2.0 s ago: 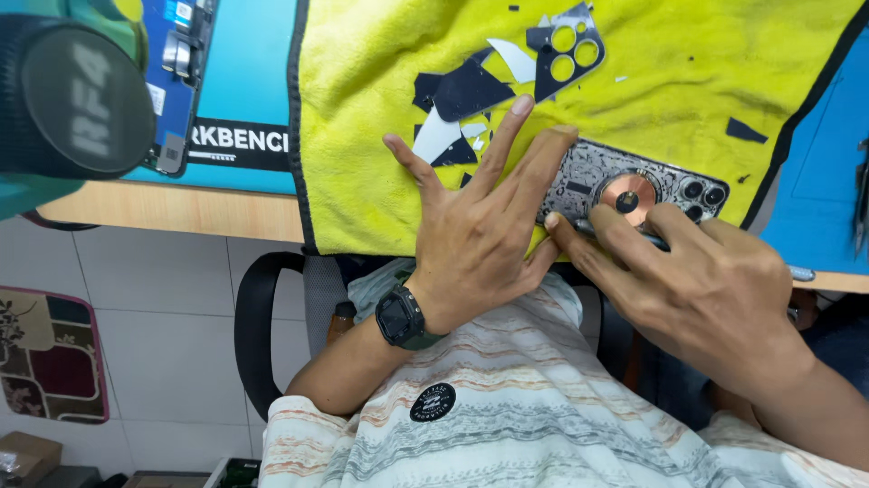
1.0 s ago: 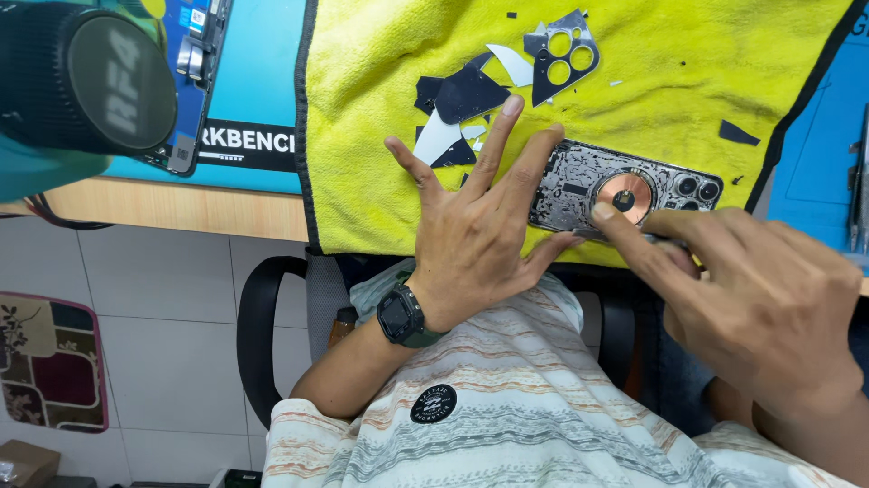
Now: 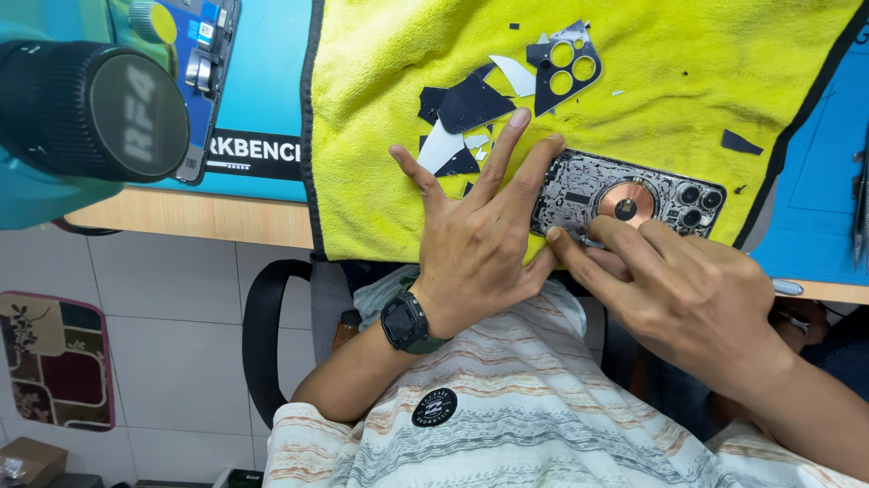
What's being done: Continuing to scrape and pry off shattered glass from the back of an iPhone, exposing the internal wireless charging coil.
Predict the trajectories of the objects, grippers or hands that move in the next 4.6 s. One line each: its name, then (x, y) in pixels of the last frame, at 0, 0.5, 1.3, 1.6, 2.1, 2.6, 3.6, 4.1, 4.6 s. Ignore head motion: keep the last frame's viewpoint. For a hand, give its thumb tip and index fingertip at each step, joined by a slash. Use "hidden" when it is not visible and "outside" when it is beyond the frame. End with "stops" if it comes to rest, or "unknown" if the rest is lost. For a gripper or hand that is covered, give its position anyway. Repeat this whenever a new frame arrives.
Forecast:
gray-handled craft knife: (645, 255) (640, 257) (641, 267) (647, 270) (641, 273) (639, 269) (644, 271) stops
left hand: (552, 225)/(560, 143) (541, 226)/(559, 146) (534, 229)/(559, 142) (543, 227)/(555, 134) (537, 228)/(563, 140) (543, 224)/(555, 144) (532, 229)/(549, 154) (538, 226)/(553, 159) (535, 225)/(551, 167)
right hand: (611, 236)/(561, 235) (588, 235)/(557, 229) (581, 241)/(548, 223) (608, 240)/(561, 235) (581, 245)/(550, 229) (573, 241)/(545, 226) (583, 247)/(548, 229) (569, 247)/(542, 220) (593, 244)/(547, 226)

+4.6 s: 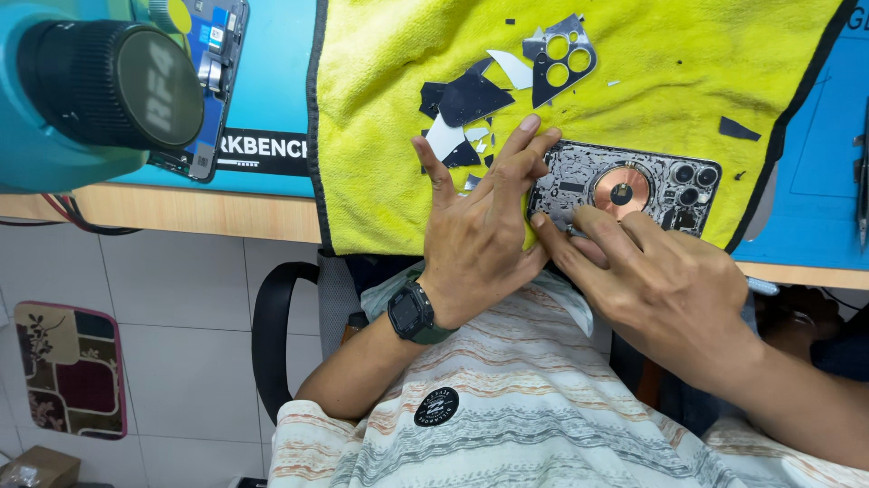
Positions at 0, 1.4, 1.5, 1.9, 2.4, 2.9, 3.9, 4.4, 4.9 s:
iPhone with exposed copper coil: (623, 191) (628, 199) (624, 197) (627, 195) (627, 195) (627, 195) (627, 195) (627, 195) (646, 196)
gray-handled craft knife: (645, 252) hidden hidden hidden (625, 281) (608, 264) (527, 222) (580, 254) (795, 299)
left hand: (535, 216)/(549, 159) (536, 221)/(572, 219) (537, 217)/(570, 215) (560, 224)/(546, 235) (541, 209)/(541, 211) (499, 172)/(496, 183) (454, 132)/(455, 127) (534, 191)/(544, 155) (613, 221)/(716, 138)
right hand: (592, 233)/(546, 216) (697, 228)/(678, 209) (690, 233)/(678, 212) (704, 241)/(705, 218) (585, 261)/(607, 222) (602, 246)/(596, 229) (594, 214)/(552, 237) (582, 244)/(573, 233) (760, 246)/(802, 240)

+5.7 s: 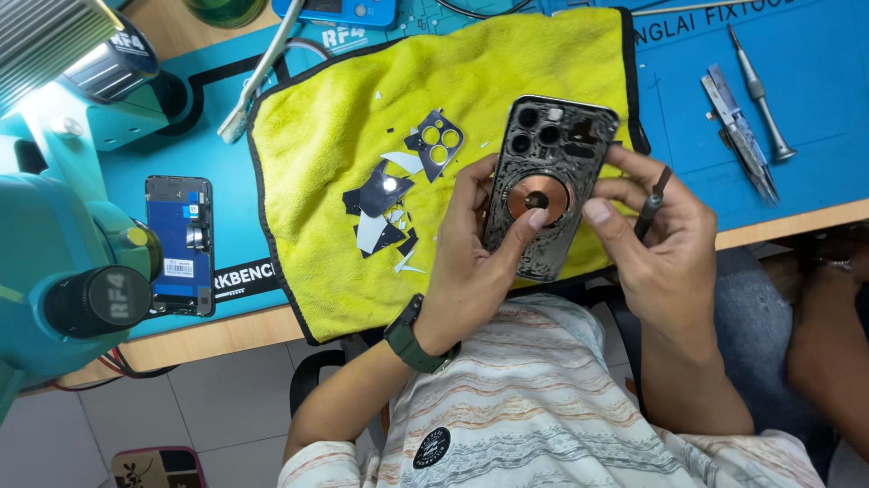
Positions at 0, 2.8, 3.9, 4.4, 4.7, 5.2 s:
iPhone with exposed copper coil: (543, 190) (538, 154) (538, 154) (538, 154) (538, 144) (535, 167)
gray-handled craft knife: (648, 217) (785, 98) stops
thin steel scraper tool: hidden hidden (689, 338) (655, 235) (691, 184) (669, 186)
left hand: (539, 210)/(512, 164) (415, 252)/(396, 260) (577, 349)/(578, 327) (586, 282)/(538, 257) (589, 198)/(549, 136) (498, 237)/(516, 200)
right hand: (591, 200)/(611, 150) outside outside/(859, 316) (682, 242)/(658, 228) (701, 192)/(693, 172) (679, 190)/(663, 169)

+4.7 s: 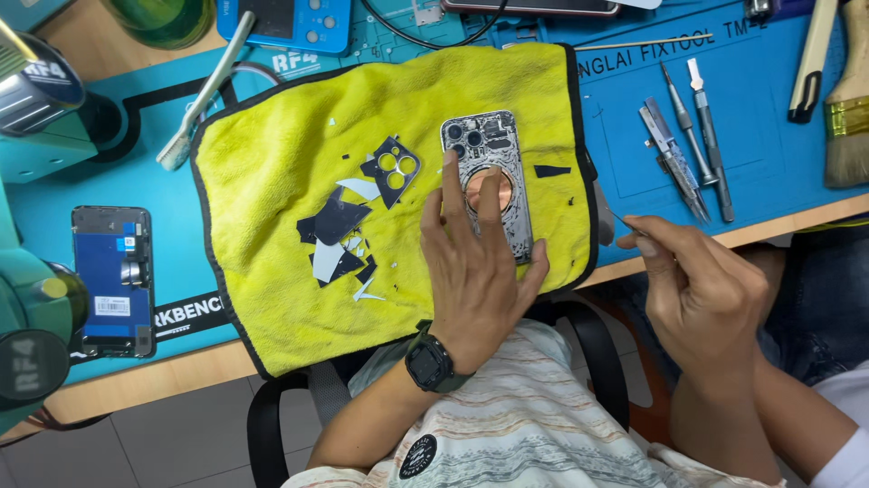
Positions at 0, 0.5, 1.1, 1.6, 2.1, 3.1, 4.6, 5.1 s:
iPhone with exposed copper coil: (487, 186) (486, 208) (474, 205) stops
thin steel scraper tool: (629, 228) (609, 229) (544, 245) (596, 300) (562, 326) (601, 344) (618, 222) (612, 225)
small flat metal piece: hidden hidden hidden hidden hidden hidden (675, 160) (644, 177)
left hand: (538, 238)/(497, 182) (452, 279)/(468, 244) (466, 285)/(431, 232) (532, 359)/(528, 343) (565, 314)/(514, 281) (617, 356)/(632, 309) (597, 262)/(629, 210) (591, 261)/(621, 208)
right hand: (638, 235)/(630, 216) (618, 233)/(604, 212) (555, 253)/(542, 239) (607, 305)/(606, 285) (569, 272)/(571, 249) (601, 320)/(612, 304) (697, 163)/(700, 157) (667, 191)/(656, 174)

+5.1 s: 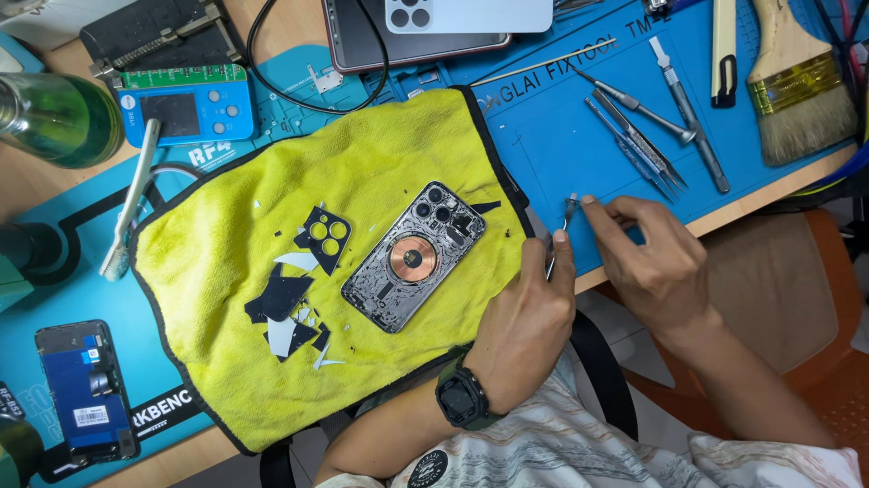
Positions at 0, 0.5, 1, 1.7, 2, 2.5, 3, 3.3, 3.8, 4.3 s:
thin steel scraper tool: (555, 249) (554, 251) (555, 255) (556, 255) (546, 248) (545, 261) (551, 267) (545, 264) (543, 257) (542, 284)
small flat metal piece: (574, 199) (558, 197) (557, 201) (583, 189) (577, 197) (560, 210) (557, 210) (573, 210) (551, 212) (547, 215)
left hand: (542, 288)/(560, 232) (543, 288)/(560, 231) (558, 281)/(561, 237) (536, 303)/(558, 243) (535, 295)/(549, 234) (544, 288)/(547, 241) (546, 305)/(551, 257) (539, 296)/(547, 250) (543, 289)/(545, 245) (528, 320)/(538, 274)
right hand: (600, 209)/(584, 196) (571, 210)/(569, 199) (590, 202)/(571, 206) (604, 194)/(596, 180) (597, 205)/(588, 200) (589, 209)/(572, 210) (589, 209)/(569, 207) (605, 211)/(586, 211) (587, 209)/(565, 211) (563, 210)/(565, 211)

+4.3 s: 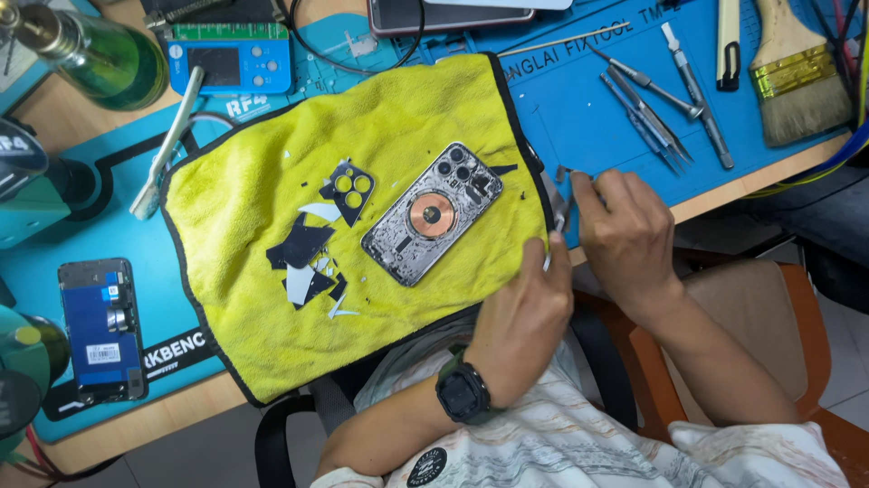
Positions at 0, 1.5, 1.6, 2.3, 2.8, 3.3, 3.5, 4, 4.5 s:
iPhone with exposed copper coil: (432, 214) (437, 210) (440, 213) (453, 217) (451, 216) (454, 218) (453, 215) (446, 215) (453, 179)
thin steel scraper tool: (554, 241) (491, 243) (486, 234) (489, 235) (494, 247) (478, 237) (485, 239) (487, 251) (488, 262)
small flat metal piece: (562, 174) (593, 153) stops
left hand: (538, 278)/(551, 230) (399, 278)/(357, 228) (399, 276)/(365, 239) (405, 272)/(378, 255) (403, 274)/(381, 277) (407, 273)/(380, 265) (418, 278)/(374, 248) (405, 274)/(374, 193) (414, 241)/(372, 139)
right hand: (577, 171)/(578, 172) (444, 254)/(417, 265) (440, 260)/(416, 266) (449, 253)/(410, 265) (444, 258)/(415, 273) (429, 261)/(412, 271) (449, 250)/(415, 266) (485, 254)/(445, 245) (474, 246)/(422, 223)

